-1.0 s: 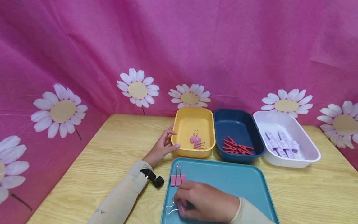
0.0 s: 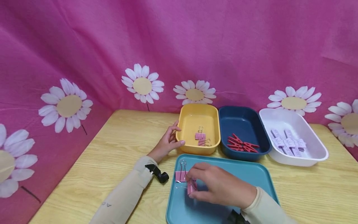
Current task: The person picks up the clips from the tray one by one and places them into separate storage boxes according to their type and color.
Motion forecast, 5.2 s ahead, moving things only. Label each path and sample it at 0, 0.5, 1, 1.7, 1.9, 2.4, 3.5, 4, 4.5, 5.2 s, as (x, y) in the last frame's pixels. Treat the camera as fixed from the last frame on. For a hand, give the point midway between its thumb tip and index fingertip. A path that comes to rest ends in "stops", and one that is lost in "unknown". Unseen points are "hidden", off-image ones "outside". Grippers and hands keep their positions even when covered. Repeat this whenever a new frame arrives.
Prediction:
large pink binder clip: (191, 188) (195, 169) (198, 156) (196, 141) (195, 139) (194, 135) (193, 139) stops
right hand: (189, 186) (194, 171) (197, 159) (197, 144) (196, 141) (195, 137) (193, 138) (193, 137) (193, 134) (194, 132)

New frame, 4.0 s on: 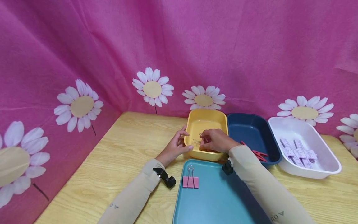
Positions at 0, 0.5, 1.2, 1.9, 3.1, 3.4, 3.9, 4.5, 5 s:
right hand: (201, 141) (200, 139) (203, 137) (203, 147) (199, 165) (196, 170) (195, 171) (196, 172) (195, 175)

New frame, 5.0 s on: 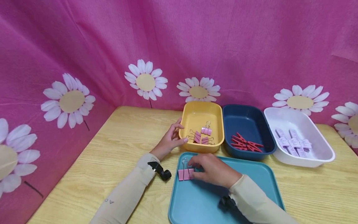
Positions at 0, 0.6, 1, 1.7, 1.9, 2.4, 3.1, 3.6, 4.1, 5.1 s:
large pink binder clip: (186, 174) (187, 174) (190, 172) (191, 171) (191, 171) (193, 170) (196, 169) (195, 168) (196, 164) (201, 151)
right hand: (190, 169) (189, 169) (192, 167) (188, 170) (188, 170) (191, 170) (194, 169) (194, 167) (194, 164) (201, 154)

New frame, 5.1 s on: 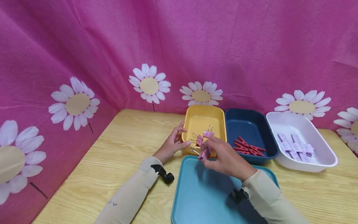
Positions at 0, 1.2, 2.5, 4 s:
large pink binder clip: (204, 154) (204, 140) (203, 140) (207, 141)
right hand: (204, 157) (206, 140) (207, 138) (211, 132)

